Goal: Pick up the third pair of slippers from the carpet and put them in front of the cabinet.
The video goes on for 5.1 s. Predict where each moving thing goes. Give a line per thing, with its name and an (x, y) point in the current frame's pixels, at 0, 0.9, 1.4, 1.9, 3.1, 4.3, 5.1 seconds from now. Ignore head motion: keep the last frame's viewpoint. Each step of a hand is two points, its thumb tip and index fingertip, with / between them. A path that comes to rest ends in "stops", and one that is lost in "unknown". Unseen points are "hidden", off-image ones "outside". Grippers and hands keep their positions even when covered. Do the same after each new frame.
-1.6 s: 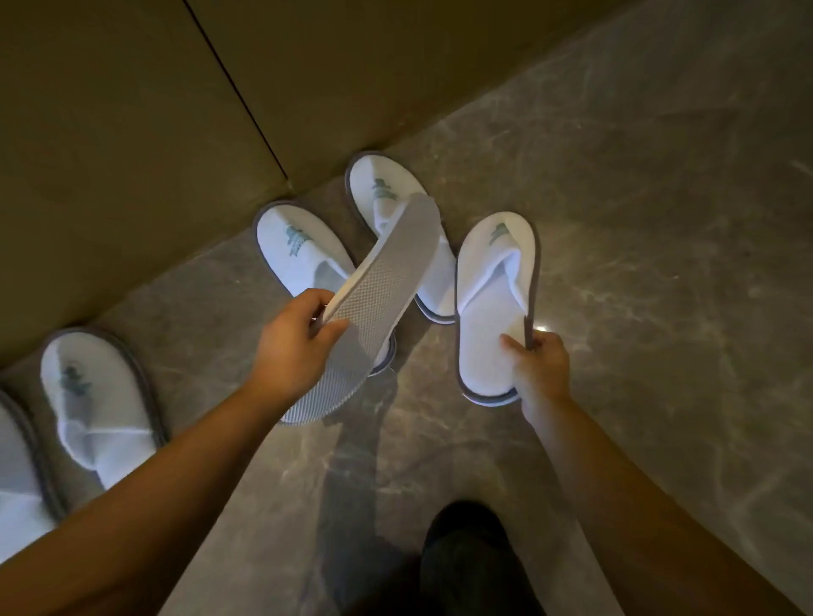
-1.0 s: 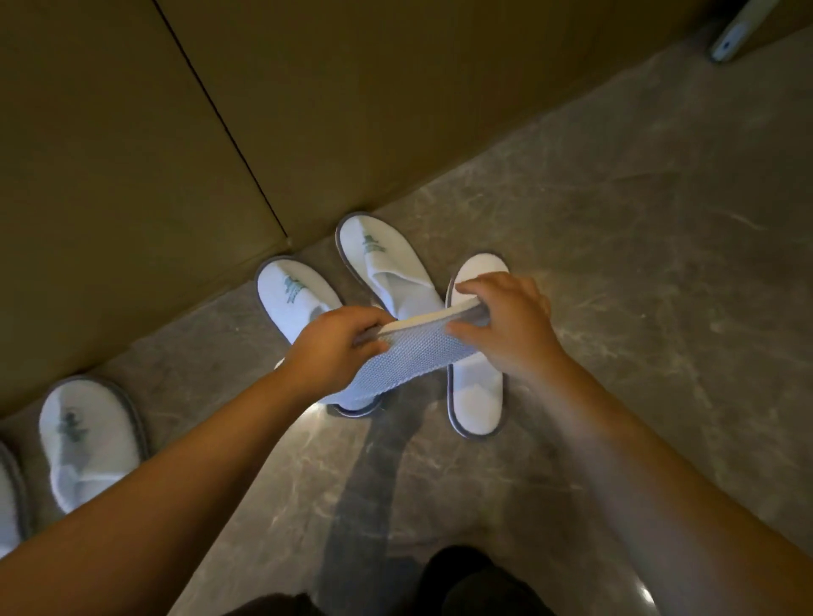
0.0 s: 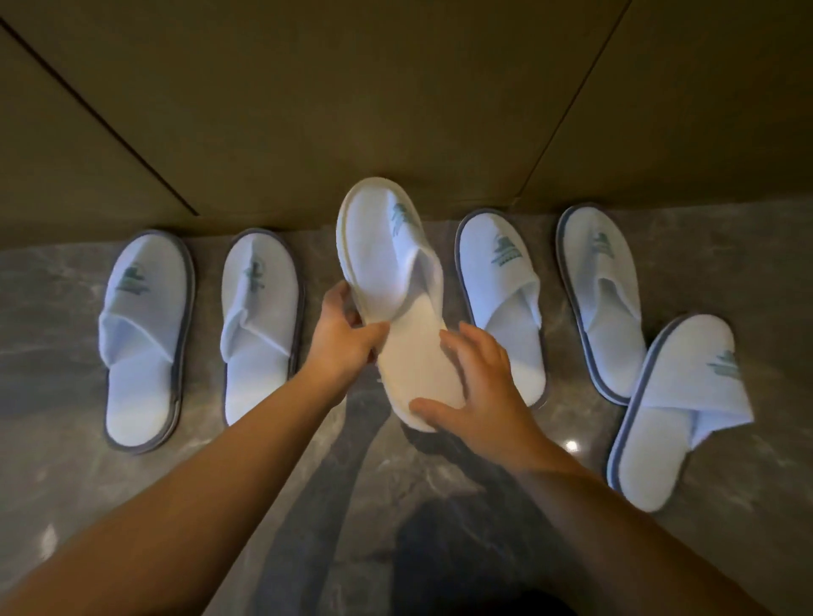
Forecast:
white slipper with cream trim: (400, 302) outside (792, 364) (678, 311) stops
white slipper with gray trim: (676, 409) (676, 409) (682, 411) (631, 326) (394, 319) (363, 315) (369, 315)
left hand: (390, 322)/(355, 276) (639, 402)/(612, 361) (646, 434)/(641, 433) (579, 357)/(583, 363) (392, 379)/(362, 360) (406, 396)/(369, 342) (411, 394)/(375, 342)
right hand: (402, 394)/(435, 326) outside outside (708, 349)/(713, 342) (477, 389)/(527, 344) (475, 386)/(516, 340) (479, 393)/(521, 343)

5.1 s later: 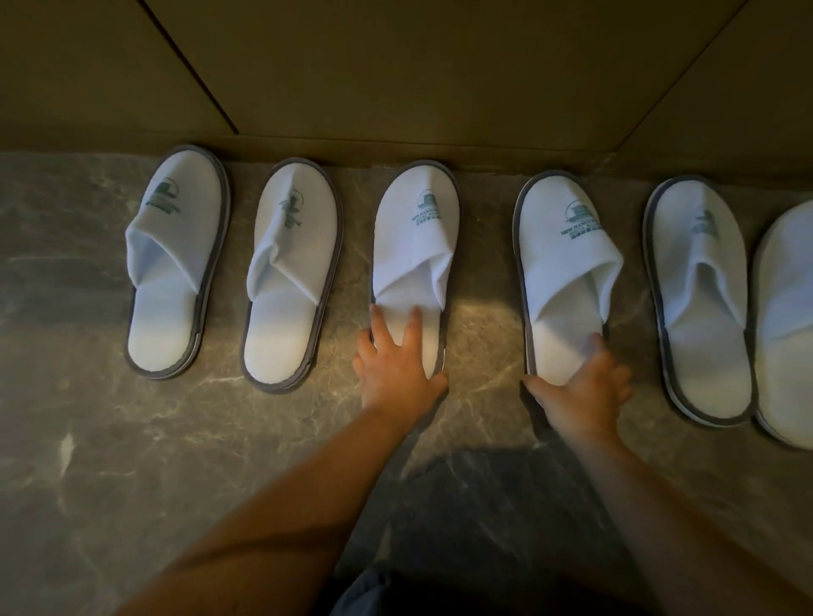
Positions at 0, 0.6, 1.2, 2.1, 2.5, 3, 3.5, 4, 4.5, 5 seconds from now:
white slipper with cream trim: (788, 324) (788, 324) (788, 324) (788, 324) (788, 324) (790, 322) outside outside outside outside
white slipper with gray trim: (565, 285) (536, 281) (548, 282) stops
white slipper with gray trim: (701, 300) (701, 300) (701, 300) (701, 300) (701, 300) (699, 301) (712, 292) outside outside outside
left hand: (446, 367)/(415, 303) (432, 399)/(417, 310) (443, 396)/(422, 311) (495, 387)/(468, 296) (612, 402)/(608, 315) (723, 386)/(659, 302) (734, 376)/(666, 331) outside/(778, 293) outside/(803, 335) outside/(803, 338)
right hand: (525, 380)/(586, 332) (489, 367)/(561, 328) (503, 370)/(572, 329) (546, 360)/(619, 325) (739, 367)/outside (774, 393)/outside outside outside outside outside

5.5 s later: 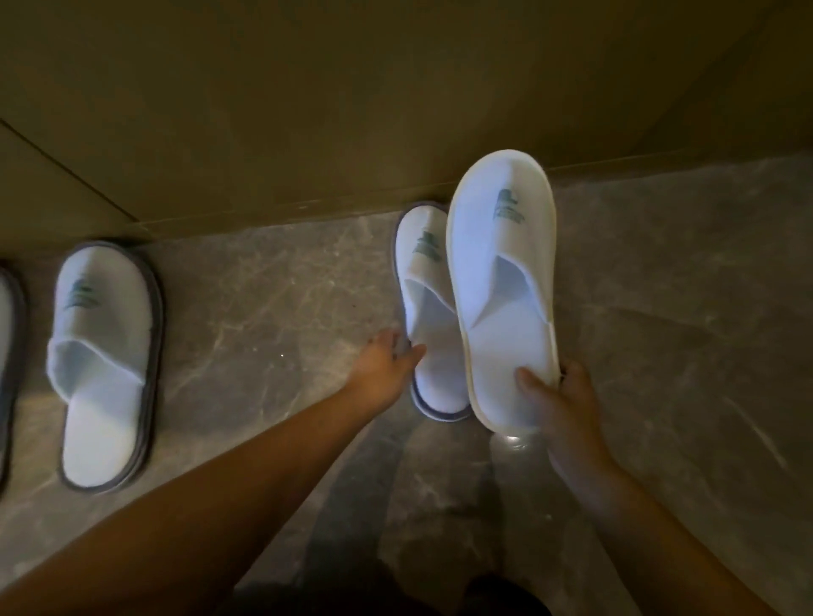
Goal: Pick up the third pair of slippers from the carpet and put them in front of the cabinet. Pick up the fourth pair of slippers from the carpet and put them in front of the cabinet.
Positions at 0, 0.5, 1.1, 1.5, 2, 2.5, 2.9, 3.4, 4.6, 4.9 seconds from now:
white slipper with cream trim: (504, 292) (305, 325) (288, 331) (287, 322) (288, 322) (252, 331) stops
white slipper with gray trim: (105, 365) (105, 365) (105, 365) (115, 350) (111, 348) (117, 369) stops
white slipper with gray trim: (431, 310) (434, 309) (434, 309) (434, 309) (434, 309) (432, 303) (502, 299) (558, 273) hidden hidden
left hand: (420, 340)/(406, 331) (255, 390)/(253, 371) (130, 435)/(97, 389) (164, 441)/(96, 382) (160, 437)/(88, 380) (353, 398)/(343, 339) (417, 386)/(403, 313) (431, 386)/(417, 314) unknown
right hand: (513, 368)/(535, 356) (284, 381)/(297, 364) (250, 390)/(305, 351) (217, 421)/(277, 350) (219, 417)/(277, 346) (403, 382)/(469, 334) (484, 381)/(532, 326) (545, 349)/(575, 307) unknown

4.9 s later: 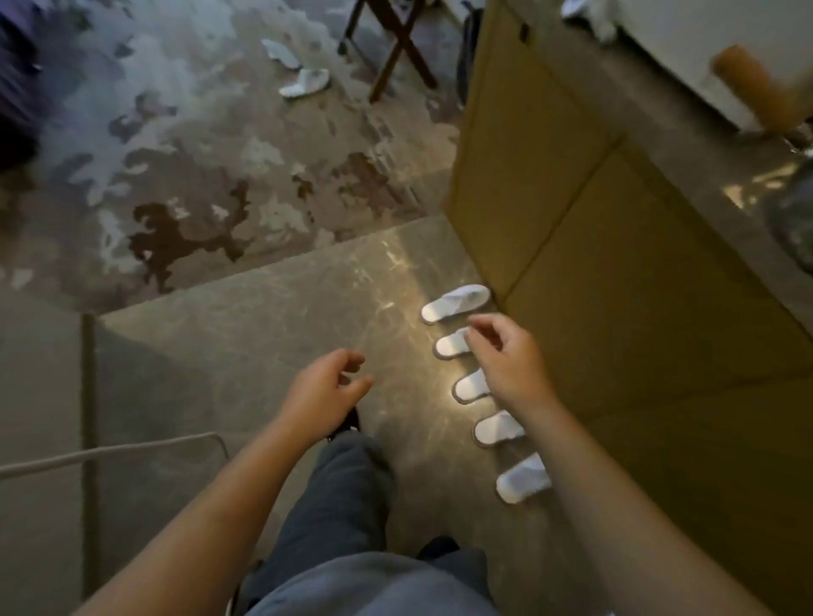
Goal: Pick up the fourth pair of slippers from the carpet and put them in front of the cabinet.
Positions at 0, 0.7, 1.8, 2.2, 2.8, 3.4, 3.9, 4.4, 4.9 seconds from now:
white slipper with gray trim: (281, 53) (281, 53) (281, 53) (281, 53) (281, 53) (281, 53) (282, 56) (278, 42) outside
white slipper with cream trim: (305, 84) (305, 84) (305, 84) (305, 84) (305, 84) (311, 96) (307, 89) (292, 59) outside
left hand: (370, 375)/(366, 352) (226, 95)/(221, 91) outside outside outside (284, 59)/(278, 59) (290, 63)/(281, 64) (270, 42)/(269, 42) outside
right hand: (464, 326)/(459, 315) (322, 121)/(318, 119) outside outside outside (315, 80)/(334, 81) (312, 76)/(325, 74) (294, 47)/(304, 45) outside

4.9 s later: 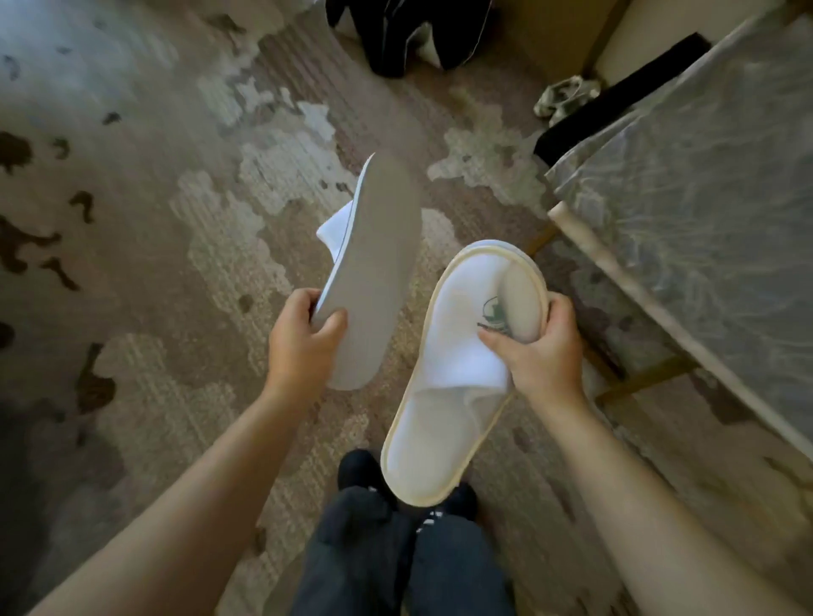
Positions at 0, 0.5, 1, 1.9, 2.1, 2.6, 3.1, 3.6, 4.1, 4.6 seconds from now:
white slipper with gray trim: (368, 271) outside hidden hidden hidden hidden hidden hidden outside outside
white slipper with cream trim: (462, 370) outside hidden hidden hidden hidden hidden hidden outside outside
left hand: (337, 308)/(335, 303) outside unknown

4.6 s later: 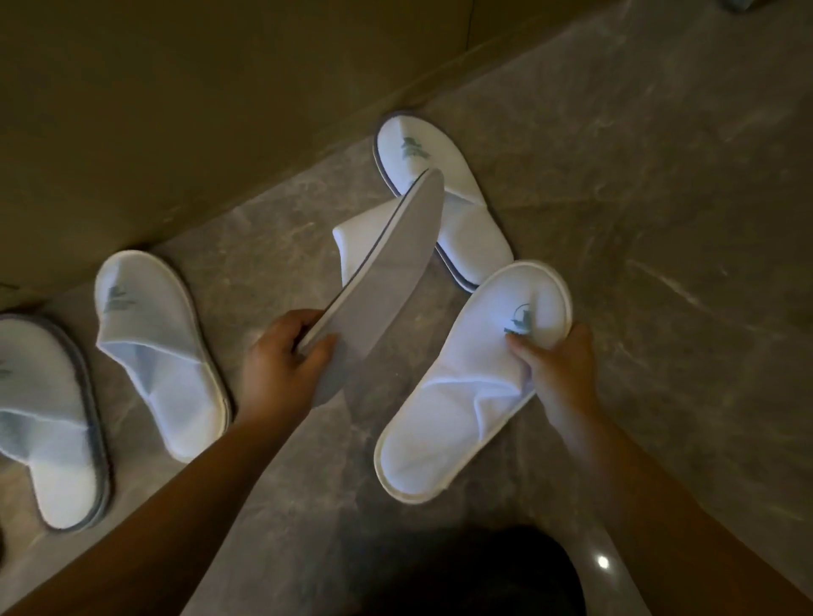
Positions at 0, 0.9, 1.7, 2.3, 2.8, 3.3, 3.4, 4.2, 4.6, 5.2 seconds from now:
white slipper with cream trim: (161, 353) (161, 353) (161, 353) (161, 353) (161, 353) (161, 353) (161, 353) (175, 344) stops
white slipper with gray trim: (377, 277) (434, 254) (357, 306) (375, 292) (381, 291) (387, 289) (387, 289) (387, 289) (396, 286) (394, 287)
white slipper with cream trim: (473, 380) (450, 402) (454, 387) (467, 375) (293, 374) (201, 343) (223, 332) (219, 315) (278, 295) (266, 299)
left hand: (333, 331)/(331, 316) (381, 339)/(382, 313) (340, 359)/(311, 339) (369, 338)/(342, 317) (307, 351)/(312, 358) (215, 341)/(224, 343) (214, 361)/(211, 351) (244, 413)/(160, 385) stops
right hand: (502, 331)/(551, 316) (429, 220)/(466, 217) (481, 289)/(524, 264) (519, 307)/(543, 300) (348, 238)/(352, 231) (279, 342)/(286, 307) (294, 330)/(297, 295) (263, 402)/(280, 324) (320, 380)/(336, 311) (310, 384)/(319, 316)

